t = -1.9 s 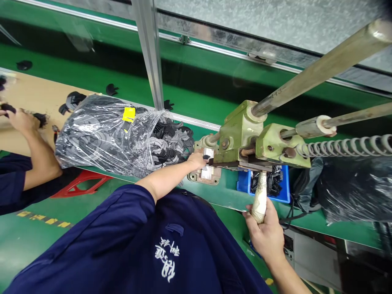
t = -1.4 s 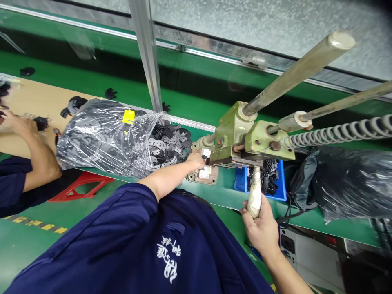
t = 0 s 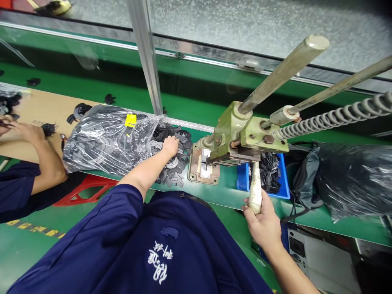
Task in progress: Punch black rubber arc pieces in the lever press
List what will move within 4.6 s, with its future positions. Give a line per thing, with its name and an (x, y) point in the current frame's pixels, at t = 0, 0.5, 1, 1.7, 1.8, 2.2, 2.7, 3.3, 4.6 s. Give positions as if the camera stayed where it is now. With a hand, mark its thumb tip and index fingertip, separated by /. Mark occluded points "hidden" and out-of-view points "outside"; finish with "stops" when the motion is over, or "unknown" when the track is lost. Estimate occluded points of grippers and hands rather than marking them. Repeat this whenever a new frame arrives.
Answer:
tape-wrapped press lever: (255, 190) (256, 191) (255, 190) (256, 191) (255, 190) (256, 192) (256, 193) (319, 202) (324, 207)
black rubber arc piece: (175, 140) (178, 142) (191, 153) (201, 156) (202, 156) (201, 157) (199, 160) hidden (204, 177)
left hand: (178, 148)/(178, 143) (181, 143)/(177, 147) (196, 157)/(194, 153) (202, 158)/(200, 159) stops
right hand: (246, 204)/(255, 187) (245, 203)/(255, 187) (246, 203)/(255, 187) (246, 204)/(256, 187) (246, 204)/(256, 187) (246, 204)/(256, 188) (246, 204)/(256, 188) (314, 202)/(285, 190) (205, 187)/(203, 186)

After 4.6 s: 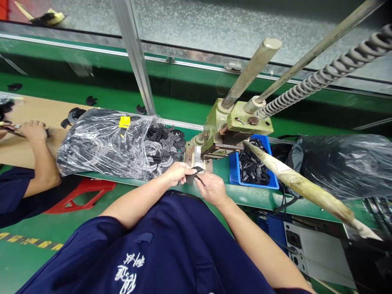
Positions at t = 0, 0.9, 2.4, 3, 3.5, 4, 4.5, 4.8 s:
black rubber arc piece: (196, 171) (191, 169) (185, 151) (184, 149) (186, 152) (190, 166) (190, 178) (188, 177)
left hand: (198, 171)/(192, 175) (194, 166)/(190, 168) (180, 154)/(184, 155) (180, 153)/(182, 155) (182, 157)/(180, 160) (185, 167)/(183, 171) (191, 182)/(183, 182) (192, 184)/(189, 182)
right hand: (196, 179)/(196, 179) (197, 175)/(196, 169) (209, 190)/(208, 189) (207, 187)/(205, 186) (206, 188)/(204, 186) (200, 171)/(197, 170) (192, 181)/(190, 185) (193, 181)/(194, 188)

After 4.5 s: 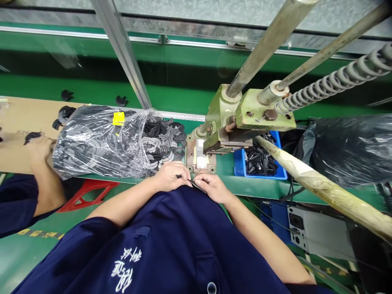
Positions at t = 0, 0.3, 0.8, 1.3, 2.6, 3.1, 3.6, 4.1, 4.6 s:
black rubber arc piece: (192, 182) (190, 181) (180, 133) (174, 104) stops
black rubber arc piece: hidden hidden hidden hidden (170, 154) (165, 155) (183, 165) (199, 170) (197, 170)
small black strip: hidden hidden hidden hidden hidden hidden (243, 168) (207, 172) (203, 173)
left hand: (194, 184)/(185, 183) (195, 185)/(192, 182) (179, 133)/(177, 136) (183, 133)/(180, 132) (172, 160)/(172, 157) (168, 156)/(167, 153) (189, 164)/(189, 165) (199, 172)/(202, 168) (196, 172)/(199, 169)
right hand: (195, 181)/(193, 185) (196, 182)/(197, 188) (222, 183)/(218, 182) (225, 191)/(223, 190) unknown

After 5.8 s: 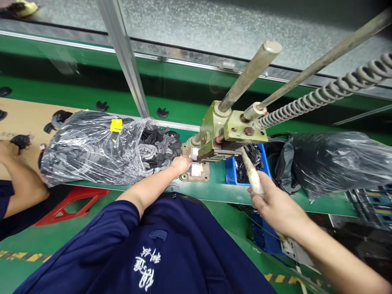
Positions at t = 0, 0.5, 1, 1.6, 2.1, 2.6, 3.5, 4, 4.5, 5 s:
tape-wrapped press lever: (256, 183) (240, 177) (241, 178) (241, 178) (241, 180) (241, 181) (240, 179) stops
right hand: (250, 192)/(248, 176) (235, 190)/(243, 175) stops

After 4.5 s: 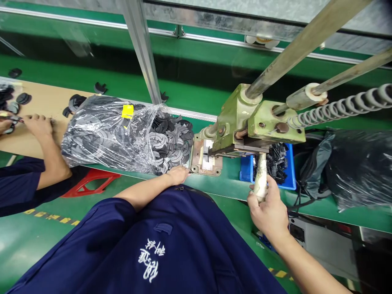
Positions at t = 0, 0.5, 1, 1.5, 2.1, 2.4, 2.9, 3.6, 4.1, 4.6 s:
tape-wrapped press lever: (261, 179) (261, 178) (262, 178) (263, 178) (263, 179) (263, 179) (263, 178) (366, 215) stops
black rubber arc piece: hidden (187, 158) (198, 150) (203, 149) (202, 149) (202, 149) (200, 151) (206, 165) (210, 165) (211, 166)
left hand: (190, 175)/(188, 174) (188, 156)/(186, 161) (201, 154)/(199, 152) (206, 150)/(202, 152) (205, 152)/(202, 152) (206, 152)/(202, 152) (204, 151)/(200, 153) (205, 165)/(202, 168) (213, 169)/(208, 172) (206, 162)/(203, 161)
right hand: (250, 191)/(262, 175) (252, 191)/(263, 175) (252, 191)/(264, 176) (252, 191)/(264, 176) (252, 191)/(264, 176) (252, 191)/(265, 176) (252, 191)/(263, 176) (210, 180)/(212, 168) (214, 171)/(209, 168) (215, 175)/(212, 171)

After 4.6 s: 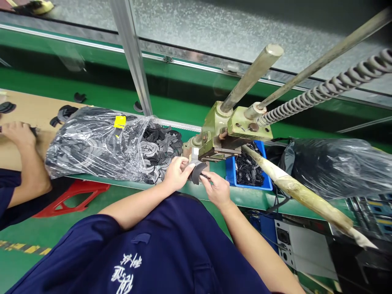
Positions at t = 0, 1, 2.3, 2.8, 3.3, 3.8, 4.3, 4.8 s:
black rubber arc piece: (198, 171) (192, 172) (173, 114) stops
black rubber arc piece: hidden hidden (173, 171) (173, 187) (191, 180) (193, 180) (179, 164) (189, 179)
left hand: (193, 166)/(191, 165) (196, 165)/(191, 166) (172, 168)/(172, 166) (177, 186)/(176, 185) (195, 184)/(193, 181) (200, 193)/(193, 183) (185, 174)/(181, 167) (190, 175)/(188, 174)
right hand: (202, 177)/(199, 173) (196, 176)/(194, 172) (243, 177)/(244, 173) unknown

